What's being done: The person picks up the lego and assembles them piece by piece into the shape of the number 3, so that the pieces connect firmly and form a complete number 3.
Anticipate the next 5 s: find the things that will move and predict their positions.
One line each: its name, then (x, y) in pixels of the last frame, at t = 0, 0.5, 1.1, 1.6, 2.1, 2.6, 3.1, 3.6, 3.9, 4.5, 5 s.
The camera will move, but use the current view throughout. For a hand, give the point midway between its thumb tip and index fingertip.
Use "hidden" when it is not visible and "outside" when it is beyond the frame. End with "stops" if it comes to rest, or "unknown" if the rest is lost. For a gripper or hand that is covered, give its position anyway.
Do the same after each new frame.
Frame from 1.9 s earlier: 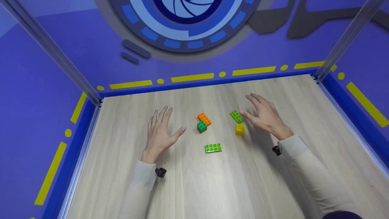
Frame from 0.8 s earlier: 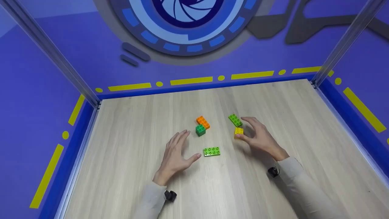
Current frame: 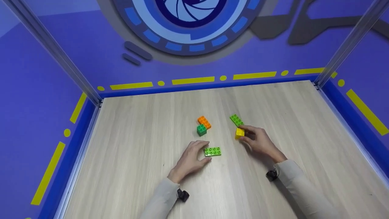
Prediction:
yellow square brick: (240, 133) (238, 134) (233, 137) (226, 140) (221, 144) (218, 147) stops
right hand: (241, 135) (240, 135) (235, 138) (228, 141) (223, 145) (219, 149) (218, 150) (219, 150) (218, 150) (219, 150) (216, 147)

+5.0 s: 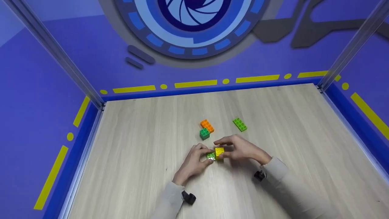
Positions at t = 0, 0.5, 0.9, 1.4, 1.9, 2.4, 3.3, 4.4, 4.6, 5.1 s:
orange rectangular brick: (207, 126) (207, 126) (207, 126) (206, 125) (206, 125) (208, 126) (211, 125) (216, 125) (217, 126) (218, 128)
right hand: (219, 151) (214, 137) (213, 132) (211, 127) (211, 128) (214, 127) (213, 128) (218, 126) (218, 127) (219, 130)

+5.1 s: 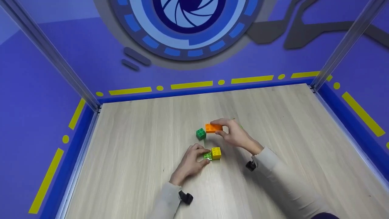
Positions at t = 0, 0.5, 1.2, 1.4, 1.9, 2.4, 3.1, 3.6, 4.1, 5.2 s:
orange rectangular brick: (214, 128) (214, 133) (213, 141) (213, 142) (212, 146) (212, 149) stops
right hand: (215, 130) (215, 136) (215, 143) (215, 144) (215, 147) (214, 150) stops

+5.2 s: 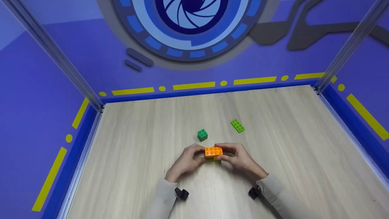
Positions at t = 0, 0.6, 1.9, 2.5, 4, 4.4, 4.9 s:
dark green square brick: (202, 134) (202, 134) (202, 134) (201, 135) (208, 136) (212, 137) (214, 140)
left hand: (209, 156) (201, 143) (205, 136) (205, 137) (211, 138) (214, 140) (218, 142)

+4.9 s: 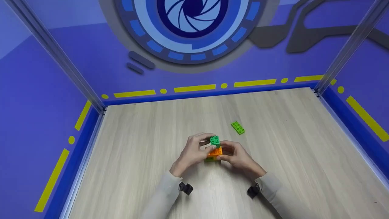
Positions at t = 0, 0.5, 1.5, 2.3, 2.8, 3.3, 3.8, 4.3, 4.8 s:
left hand: (218, 144) (220, 146) (220, 148) (222, 150) (222, 151) (222, 150) (221, 150) (218, 151) (213, 154)

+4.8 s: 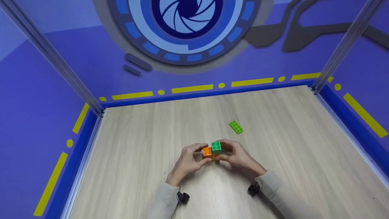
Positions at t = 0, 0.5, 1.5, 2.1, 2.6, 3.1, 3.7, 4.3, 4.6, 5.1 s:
lime green flat plate: (236, 127) (236, 127) (236, 127) (235, 127) (235, 126) (235, 126) (235, 126) (235, 125) (232, 124) (227, 124)
right hand: (216, 153) (220, 151) (227, 139) (233, 129) (236, 128) (238, 128) (238, 128) (237, 128) (235, 127) (229, 127)

